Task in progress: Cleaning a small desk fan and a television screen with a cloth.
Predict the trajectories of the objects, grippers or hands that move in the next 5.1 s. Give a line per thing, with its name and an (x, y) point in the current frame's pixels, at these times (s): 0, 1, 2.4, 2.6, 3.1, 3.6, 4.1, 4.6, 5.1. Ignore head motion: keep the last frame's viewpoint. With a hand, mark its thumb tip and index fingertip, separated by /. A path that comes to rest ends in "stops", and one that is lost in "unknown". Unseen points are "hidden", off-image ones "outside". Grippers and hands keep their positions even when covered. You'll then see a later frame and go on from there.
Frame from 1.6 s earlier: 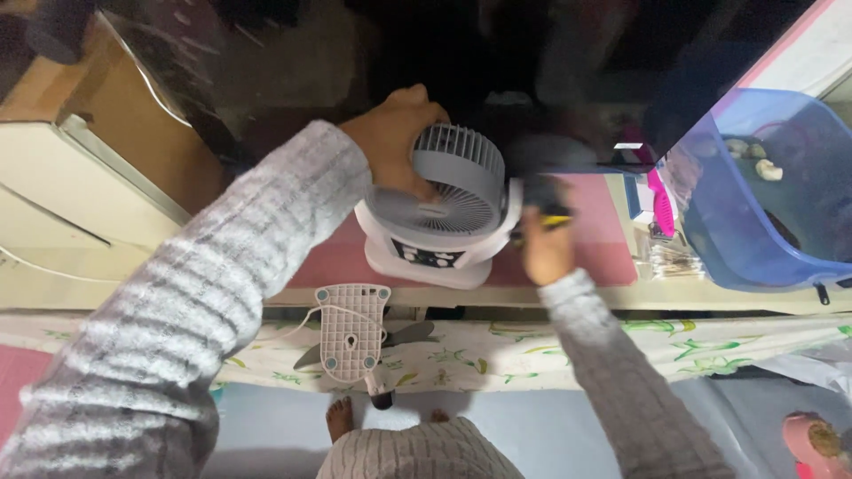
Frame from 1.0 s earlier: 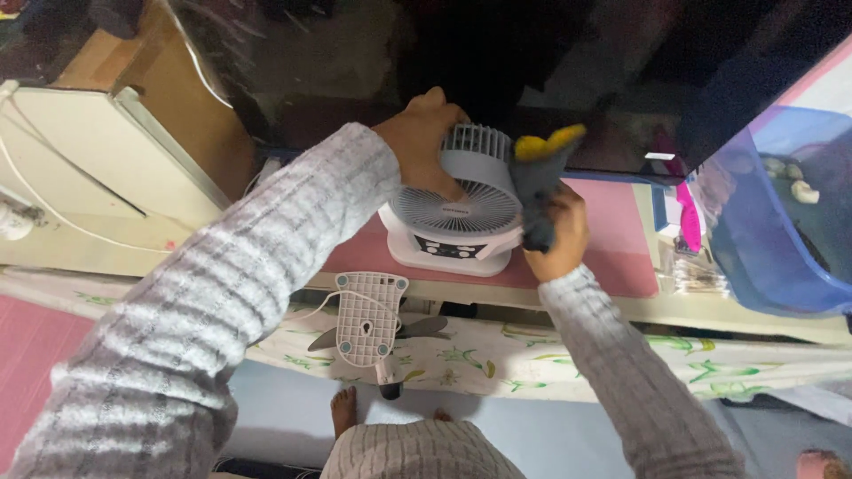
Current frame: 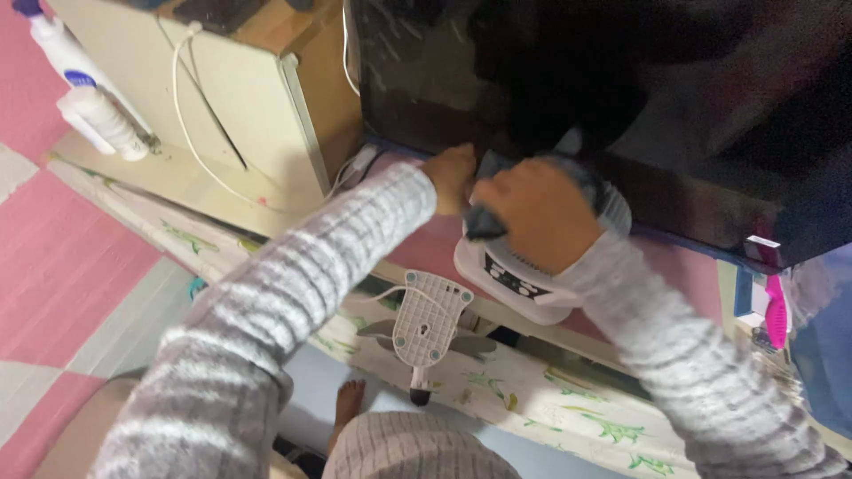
white and grey desk fan: (532, 246) (565, 236) (535, 212) (508, 205) (494, 206) (477, 198) (410, 153) (396, 157) (396, 157)
grey and yellow cloth: (539, 180) (529, 295) (658, 281) (632, 237) (591, 232) (551, 249) (478, 208) (561, 214) (551, 202)
left hand: (470, 203)/(465, 181) (529, 240)/(558, 157) (526, 201)/(524, 125) (493, 194)/(482, 132) (462, 216)/(457, 137) (431, 207)/(427, 173) (367, 154)/(365, 139) (359, 189)/(327, 208) (547, 200)/(538, 200)
right hand: (498, 221)/(489, 198) (533, 350)/(515, 320) (669, 286)/(684, 285) (635, 233)/(646, 233) (575, 223)/(575, 201) (509, 249)/(519, 237) (440, 203)/(453, 198) (550, 258)/(570, 213) (553, 201)/(538, 198)

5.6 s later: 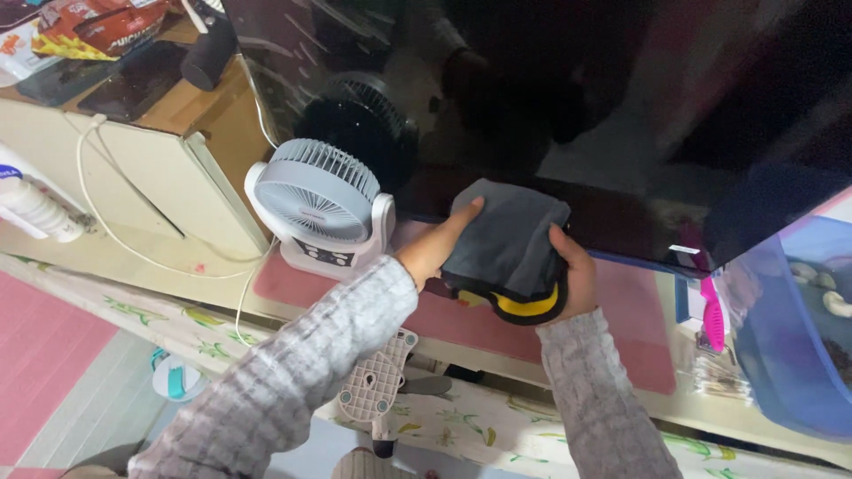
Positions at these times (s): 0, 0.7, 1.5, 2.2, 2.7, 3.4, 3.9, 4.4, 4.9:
grey and yellow cloth: (509, 249) (489, 278) (495, 214) (567, 198) (628, 228) (714, 204) (695, 248) (814, 124) (652, 253)
left hand: (475, 202)/(467, 217) (510, 258)/(503, 256) (472, 301)/(460, 292) (514, 242)/(513, 241) (543, 259)/(543, 254) (656, 237)/(652, 233) (708, 243)/(701, 233) (822, 173)/(813, 163) (608, 281)/(598, 271)
right hand: (557, 229)/(521, 222) (529, 278)/(489, 271) (485, 236)/(473, 211) (556, 227)/(552, 205) (639, 255)/(628, 235) (713, 241)/(692, 223) (670, 275)/(657, 258) outside (659, 277)/(637, 256)

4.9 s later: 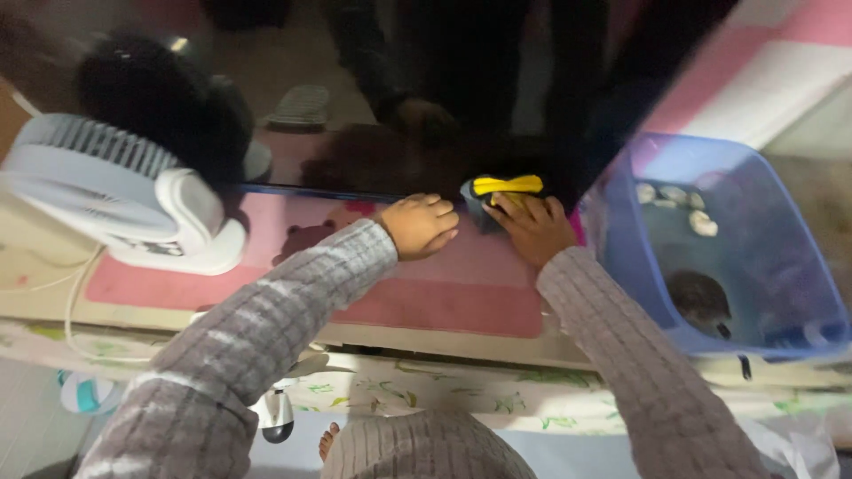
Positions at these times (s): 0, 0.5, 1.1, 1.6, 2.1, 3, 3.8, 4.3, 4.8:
grey and yellow cloth: (503, 197) (386, 168) (287, 97) outside (280, 169) (399, 59) outside outside (6, 14)
left hand: (453, 235)/(446, 226) (362, 211)/(358, 200) (260, 157)/(251, 143) (232, 134)/(223, 121) (235, 186)/(229, 173) (387, 161)/(411, 143) (402, 65)/(415, 34) (11, 36)/outside outside
right hand: (513, 220)/(489, 202) (386, 201)/(372, 191) (296, 130)/(292, 104) (242, 1)/outside (291, 188)/(273, 177) (422, 116)/(403, 82) outside outside (81, 100)/(35, 51)

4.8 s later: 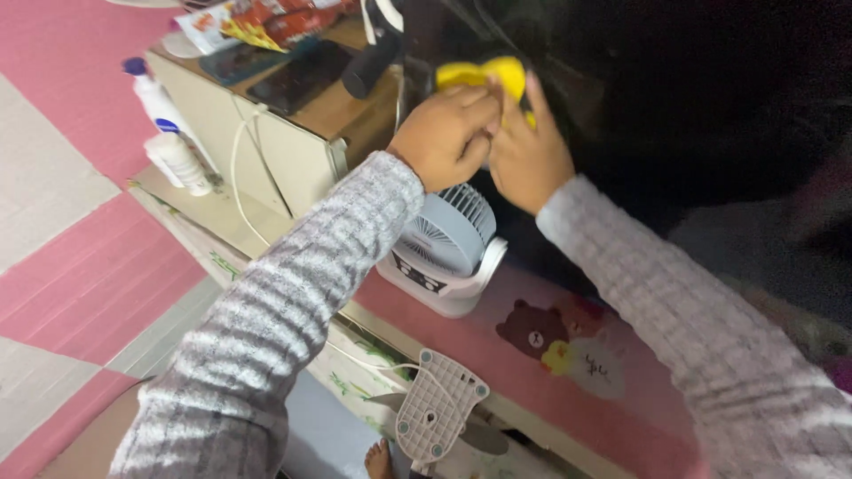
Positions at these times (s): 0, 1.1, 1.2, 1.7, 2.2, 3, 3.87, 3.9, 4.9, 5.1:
grey and yellow cloth: (490, 82) (752, 392) (775, 402) (849, 442) (792, 430) (768, 456) (576, 330) (582, 330) (601, 318) (566, 251)
left hand: (482, 138)/(484, 121) (672, 391)/(665, 380) (673, 397)/(665, 385) (697, 418)/(688, 409) (703, 409)/(710, 399) (624, 348)/(604, 349) (544, 307)/(537, 302) (552, 304)/(543, 304) (595, 289)/(566, 262) (549, 222)/(542, 209)
right hand: (489, 148)/(485, 108) (725, 415)/(714, 384) (753, 431)/(740, 397) (830, 471)/(817, 439) (764, 456)/(755, 424) (792, 465)/(812, 443) (594, 339)/(581, 327) (601, 341)/(587, 329) (601, 319)/(596, 313) (545, 279)/(561, 268)

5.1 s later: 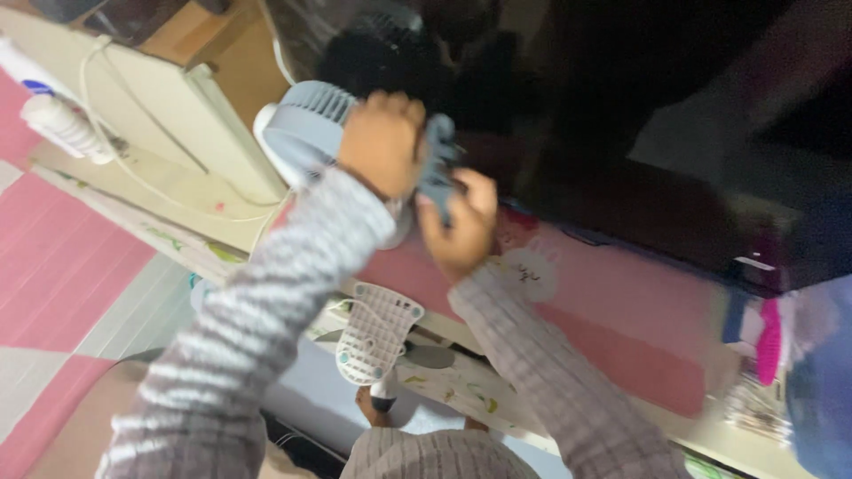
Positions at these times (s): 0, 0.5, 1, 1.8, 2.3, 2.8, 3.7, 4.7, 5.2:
grey and yellow cloth: (439, 166) (384, 184) (371, 169) (413, 158) (389, 234) (422, 238) (336, 237) (456, 260) (540, 259)
left hand: (423, 140)/(413, 126) (369, 114)/(366, 105) (346, 63)/(348, 64) (352, 105)/(335, 99) (346, 124)/(329, 111) (343, 127)/(329, 112) (345, 100)/(318, 97) (424, 258)/(407, 235) (487, 247)/(467, 247)
right hand: (424, 200)/(437, 185) (406, 218)/(385, 198) (375, 208)/(358, 179) (424, 202)/(418, 161) (404, 222)/(411, 208) (420, 258)/(418, 240) (324, 257)/(316, 227) (428, 275)/(436, 259) (519, 273)/(535, 253)

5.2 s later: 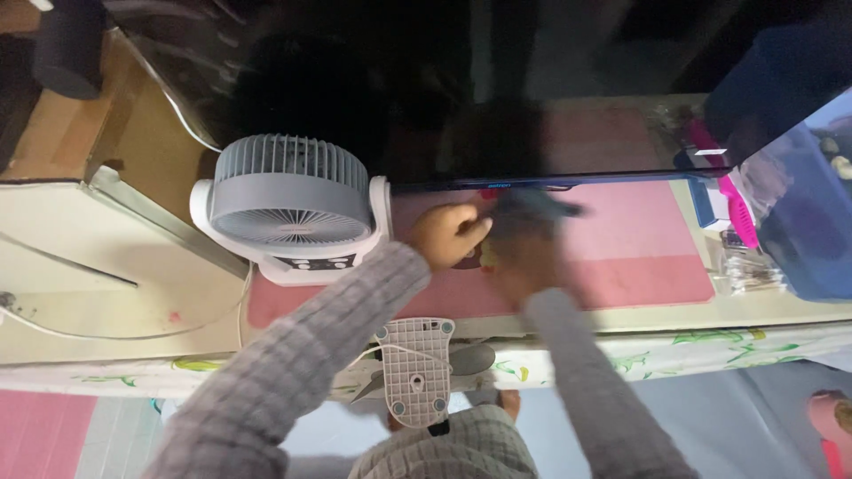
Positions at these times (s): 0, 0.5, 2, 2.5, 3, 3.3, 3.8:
grey and yellow cloth: (528, 213) (523, 205) outside outside outside outside outside
left hand: (488, 224)/(466, 231) (506, 194)/(488, 207) outside outside unknown
right hand: (516, 233)/(521, 209) (504, 234)/(509, 208) outside outside outside outside outside

